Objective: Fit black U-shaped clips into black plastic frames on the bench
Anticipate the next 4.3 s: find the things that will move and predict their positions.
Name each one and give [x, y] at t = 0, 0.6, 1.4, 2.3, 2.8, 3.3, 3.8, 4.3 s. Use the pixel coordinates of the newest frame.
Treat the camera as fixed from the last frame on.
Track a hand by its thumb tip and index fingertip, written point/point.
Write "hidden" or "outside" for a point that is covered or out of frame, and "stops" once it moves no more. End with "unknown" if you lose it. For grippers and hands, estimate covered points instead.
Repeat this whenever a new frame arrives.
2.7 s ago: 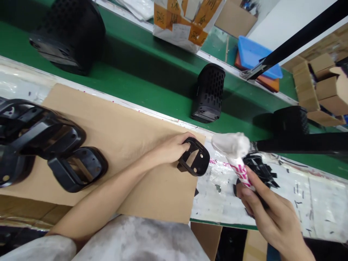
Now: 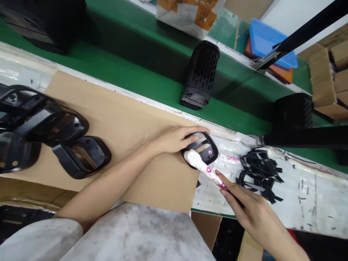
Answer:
black plastic frame with U-shaped handle: [201, 149] [200, 151] [199, 154] [198, 158] [198, 158] [207, 154] [211, 163] [203, 164]
hammer with white-wrapped head: [211, 174] [249, 183] [246, 173] [262, 181] [273, 185] [262, 166] [251, 147] [239, 145]
left hand: [199, 136]/[209, 133] [201, 138]/[211, 135] [195, 139]/[203, 139] [194, 141]/[203, 144] [194, 144]/[203, 145] [202, 141]/[214, 136] [210, 145]/[218, 140] [211, 146]/[209, 146]
right hand: [224, 191]/[215, 170] [237, 195]/[234, 174] [244, 189]/[247, 172] [250, 191]/[258, 177] [255, 190]/[265, 177] unknown

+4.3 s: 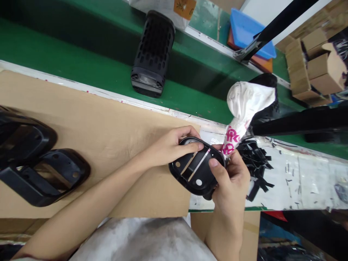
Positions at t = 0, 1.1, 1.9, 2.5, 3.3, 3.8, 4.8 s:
black plastic frame with U-shaped handle: [196, 166] [204, 163] [191, 130] [175, 123] [179, 129] stops
hammer with white-wrapped head: [231, 141] [240, 136] [220, 137] [192, 158] [194, 158] [200, 156] [187, 161]
left hand: [203, 145]/[200, 145] [204, 135]/[200, 141] [194, 116]/[180, 137] [180, 113]/[165, 126] [185, 115]/[169, 130] [181, 111]/[167, 127] [180, 108]/[169, 125]
right hand: [209, 157]/[212, 150] [222, 153]/[219, 149] [221, 144]/[208, 143] [192, 168]/[189, 157] [192, 167]/[194, 158] [198, 165]/[198, 157] [188, 170]/[183, 160]

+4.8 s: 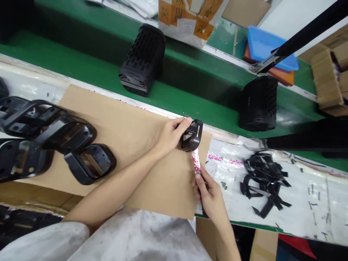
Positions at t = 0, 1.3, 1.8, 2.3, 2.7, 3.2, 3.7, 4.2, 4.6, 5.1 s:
black plastic frame with U-shaped handle: [192, 135] [189, 136] [182, 136] [204, 136] [207, 138] [203, 140] [192, 130] [191, 132] stops
hammer with white-wrapped head: [197, 166] [220, 165] [222, 159] [226, 151] [229, 154] [232, 142] [200, 164] [203, 162] [203, 166] [205, 165]
left hand: [195, 118]/[184, 132] [183, 108]/[171, 130] [175, 104]/[167, 129] [188, 116]/[184, 132] [196, 114]/[190, 134] [207, 146]/[193, 149] [197, 125]/[183, 135] [197, 125]/[181, 136] [198, 127]/[183, 137] [195, 122]/[180, 133]
right hand: [198, 174]/[193, 164] [215, 176]/[218, 165] unknown

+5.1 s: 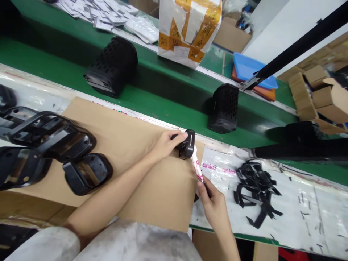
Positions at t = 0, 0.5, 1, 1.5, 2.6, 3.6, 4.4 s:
black plastic frame with U-shaped handle: [186, 144] [187, 141] [189, 144] [190, 131] [189, 133] [194, 134] [200, 151]
hammer with white-wrapped head: [199, 174] [204, 170] [206, 171] [202, 183] [198, 168] [211, 181] [264, 189]
left hand: [189, 133]/[176, 143] [176, 127]/[178, 133] [179, 129]/[179, 137] [186, 132]/[184, 142] [192, 145]/[186, 125] [190, 139]/[182, 135] [195, 169]/[200, 141]
right hand: [198, 181]/[195, 175] [200, 177]/[198, 177] [200, 176]/[199, 174] [199, 192]/[198, 184] [196, 176]/[197, 168] [211, 186]/[209, 197] [270, 174]/[267, 188]

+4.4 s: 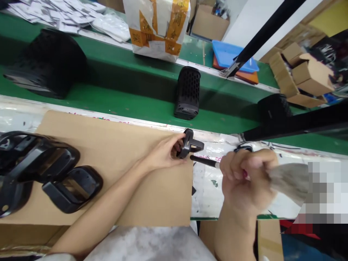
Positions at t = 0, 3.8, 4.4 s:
black plastic frame with U-shaped handle: [189, 144] [182, 132] [182, 129]
hammer with white-wrapped head: [245, 173] [269, 175] [249, 168]
left hand: [186, 163]/[188, 135] [187, 161]/[175, 110] [188, 144]/[178, 111]
right hand: [248, 156]/[248, 171] [345, 178]/[289, 193] [257, 150]/[249, 164]

